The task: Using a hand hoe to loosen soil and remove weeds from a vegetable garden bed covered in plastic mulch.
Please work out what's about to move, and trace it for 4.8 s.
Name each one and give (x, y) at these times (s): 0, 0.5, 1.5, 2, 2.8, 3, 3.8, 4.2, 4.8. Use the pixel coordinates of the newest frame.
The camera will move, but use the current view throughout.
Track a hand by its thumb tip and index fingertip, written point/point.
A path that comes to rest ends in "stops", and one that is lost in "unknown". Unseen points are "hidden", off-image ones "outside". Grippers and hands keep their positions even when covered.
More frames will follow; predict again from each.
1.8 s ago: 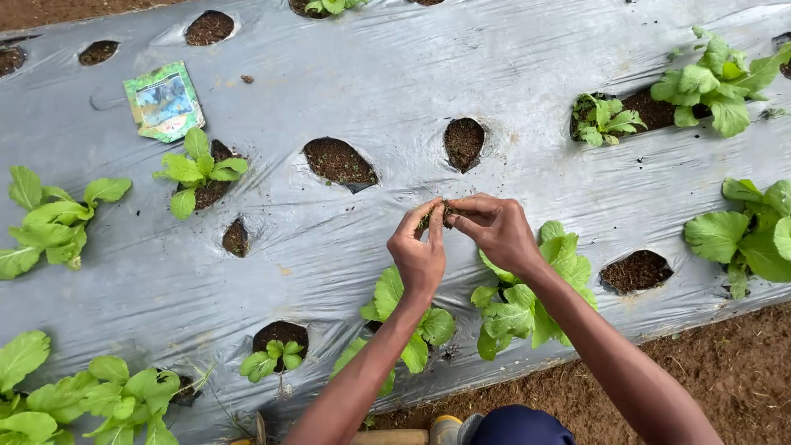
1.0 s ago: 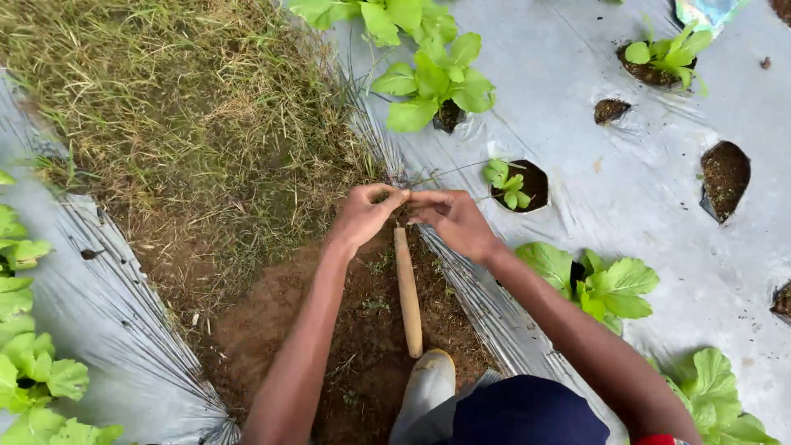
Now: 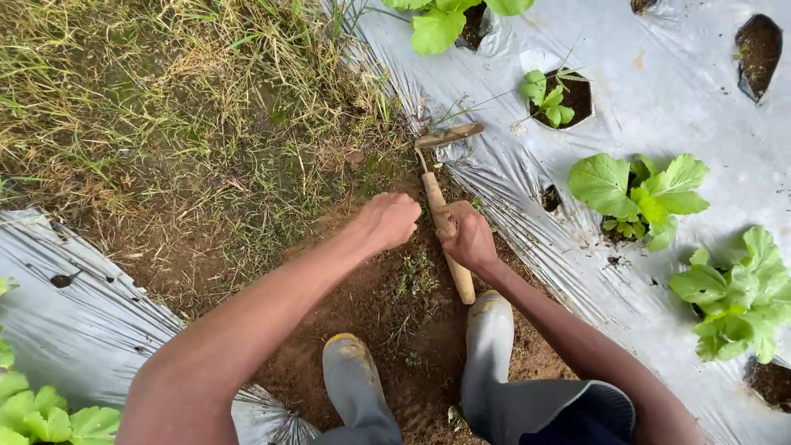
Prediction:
hand hoe with wooden handle: (438, 204) (447, 217) (555, 258) (523, 267) (545, 276) (529, 271) (513, 250) (509, 240) (499, 250)
left hand: (398, 227)/(413, 220) (444, 166)/(447, 164) (462, 233)/(485, 220) (446, 239)/(435, 232) (460, 228)/(456, 231) (438, 235)/(441, 232) (442, 274)/(439, 252) (426, 247)/(427, 231) (449, 196)/(460, 182)
right hand: (441, 232)/(436, 214) (439, 235)/(450, 213) (547, 264)/(550, 263) (519, 275)/(522, 281) (539, 281)/(542, 289) (522, 283)/(529, 284) (503, 255)/(510, 265) (506, 245)/(506, 252) (496, 256)/(495, 260)

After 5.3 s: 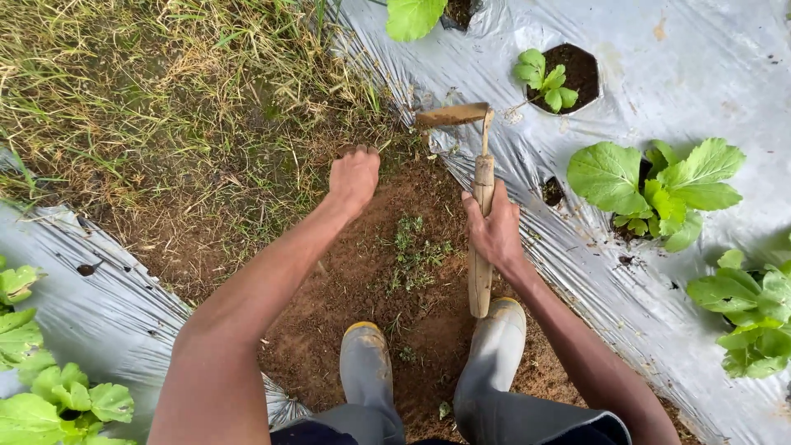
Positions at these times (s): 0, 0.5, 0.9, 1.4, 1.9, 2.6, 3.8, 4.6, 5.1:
hand hoe with wooden handle: (483, 189) (449, 198) (450, 199) (455, 195) (455, 204) (452, 185) (455, 196) (458, 208) (469, 207)
long thin grass stalk: (371, 155) (376, 179) (373, 181) (380, 191) (380, 192) (386, 195) (371, 187) (366, 200) (377, 209)
left hand: (370, 173)/(373, 167) (366, 199)/(371, 197) (360, 209)/(366, 206) (381, 207)/(385, 205) (381, 208)/(384, 202) (387, 213)/(390, 206) (373, 222)/(373, 221) (363, 222)/(365, 218) (375, 225)/(372, 227)
right hand: (468, 196)/(473, 197) (439, 206)/(449, 200) (441, 212)/(448, 212) (442, 209)/(447, 204) (447, 214)/(451, 210) (439, 191)/(446, 195) (441, 203)/(447, 207) (447, 217)/(451, 215) (458, 216)/(459, 216)

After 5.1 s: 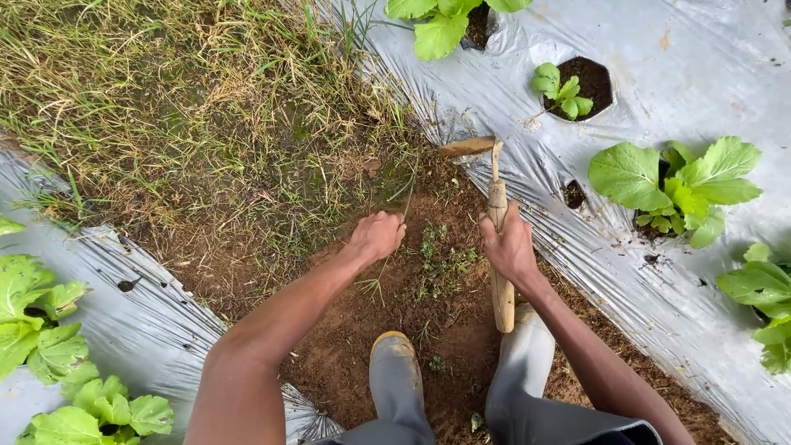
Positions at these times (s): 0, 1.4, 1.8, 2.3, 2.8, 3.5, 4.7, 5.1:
hand hoe with wooden handle: (498, 213) (470, 215) (468, 211) (473, 197) (481, 197) (473, 187) (459, 199) (462, 197)
long thin grass stalk: (402, 222) (355, 174) (363, 180) (394, 215) (414, 220) (424, 247) (412, 271) (412, 271)
left hand: (403, 235)/(399, 238) (343, 195)/(350, 204) (350, 205)/(352, 196) (385, 235)/(391, 231) (408, 237)/(411, 234) (408, 274)/(408, 278) (380, 227)/(381, 219) (380, 234)/(379, 226)
right hand: (488, 222)/(489, 222) (457, 205)/(457, 223) (459, 204)/(456, 222) (468, 190)/(460, 204) (467, 192)/(474, 203) (462, 186)/(468, 192) (444, 190)/(446, 210) (451, 192)/(450, 211)

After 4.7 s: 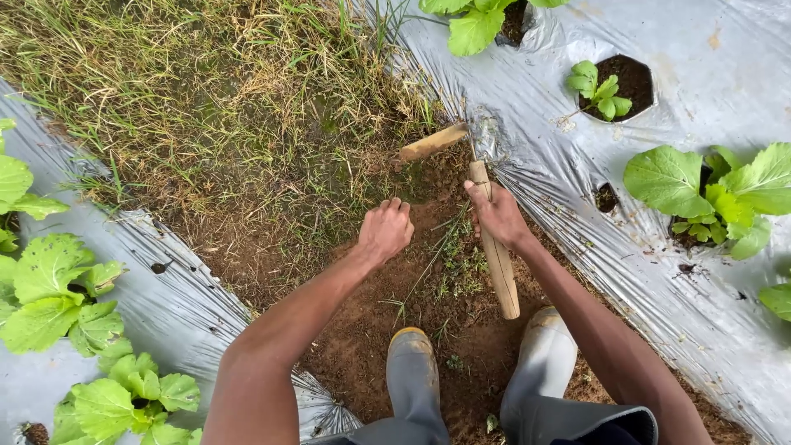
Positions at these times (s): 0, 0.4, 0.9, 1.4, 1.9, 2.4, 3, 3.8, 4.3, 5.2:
hand hoe with wooden handle: (484, 195) (488, 193) (474, 202) (468, 219) (480, 226) (505, 221) (515, 224) (516, 229) (496, 220) (491, 234)
clump of small green weeds: (461, 260) (461, 260) (461, 260) (461, 260) (461, 260) (466, 256) (446, 248) (446, 248) (425, 230) (433, 236)
long thin grass stalk: (431, 263) (431, 263) (431, 263) (431, 263) (431, 263) (445, 280) (439, 260) (409, 233) stops
left hand: (403, 221)/(404, 213) (402, 228)/(401, 220) (394, 240)/(398, 232) (377, 214)/(377, 206) (402, 221)/(405, 214) (468, 280)/(473, 262) (434, 288)/(450, 290) (483, 280)/(502, 270) (438, 267)/(450, 253) (427, 292)/(438, 292)
right hand: (470, 185)/(471, 206) (477, 188)/(474, 207) (456, 194)/(460, 210) (450, 209)/(458, 225) (463, 219)/(467, 237) (491, 203)/(492, 222) (507, 211)/(500, 227) (508, 215)/(503, 229) (490, 210)/(485, 221) (482, 227)/(483, 239)

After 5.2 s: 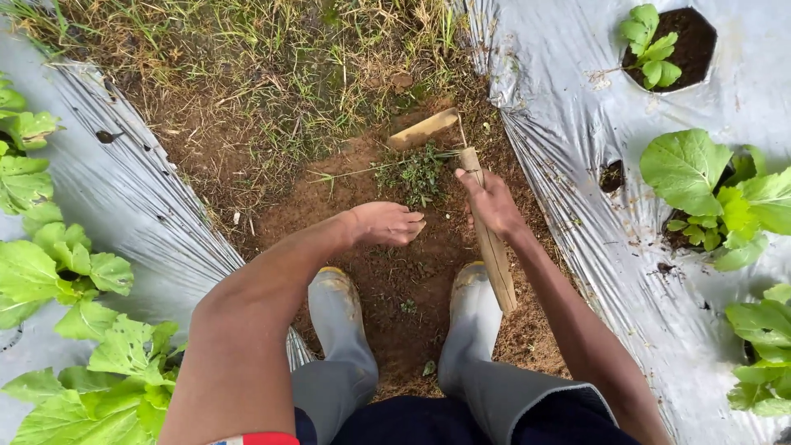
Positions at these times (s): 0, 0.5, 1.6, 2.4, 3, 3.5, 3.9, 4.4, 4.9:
hand hoe with wooden handle: (477, 184) (448, 146) (436, 154) (439, 153) (430, 167) (443, 153) (440, 176) (434, 170) (429, 164)
left hand: (394, 230)/(406, 233) (389, 129)/(394, 122) (381, 138)/(381, 126) (369, 142)/(373, 142) (347, 131)/(354, 128) (359, 148)/(366, 145) (365, 167)/(365, 160) (341, 127)/(345, 113) (334, 139)/(338, 133)
right hand: (470, 174)/(467, 188) (432, 132)/(434, 152) (427, 142)/(425, 160) (427, 147)/(428, 160) (418, 160)/(417, 173) (431, 144)/(430, 157) (425, 167)/(423, 182) (425, 168)/(423, 177) (421, 152)/(416, 164)

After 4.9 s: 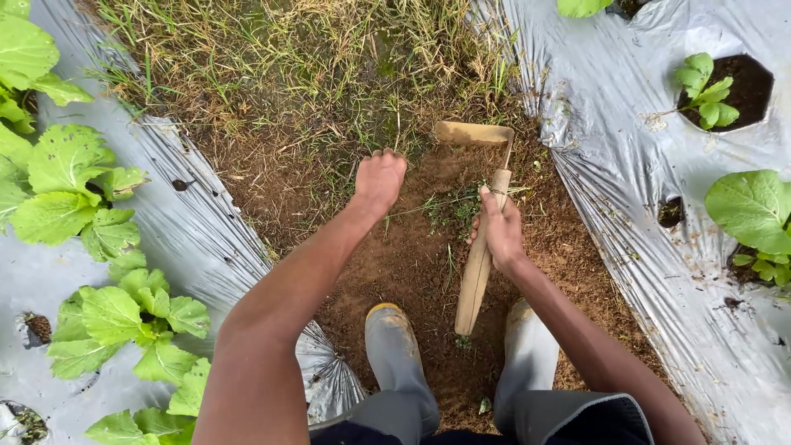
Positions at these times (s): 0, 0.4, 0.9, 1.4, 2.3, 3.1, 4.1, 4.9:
hand hoe with wooden handle: (494, 204) (483, 195) (456, 204) (444, 205) (467, 205) (462, 208) (428, 206) (441, 209)
left hand: (391, 177)/(394, 172) (369, 190)/(377, 183) (366, 176)/(373, 168) (347, 166)/(355, 155) (353, 185)/(357, 168) (354, 186)/(363, 163) (345, 217)/(344, 205) (326, 209)/(330, 204)
right hand: (487, 192)/(480, 203) (475, 188)/(468, 198) (439, 194)/(443, 209) (428, 200)/(435, 211) (451, 204)/(453, 214) (447, 209)/(452, 216) (416, 206)/(424, 215) (425, 212)/(431, 219)

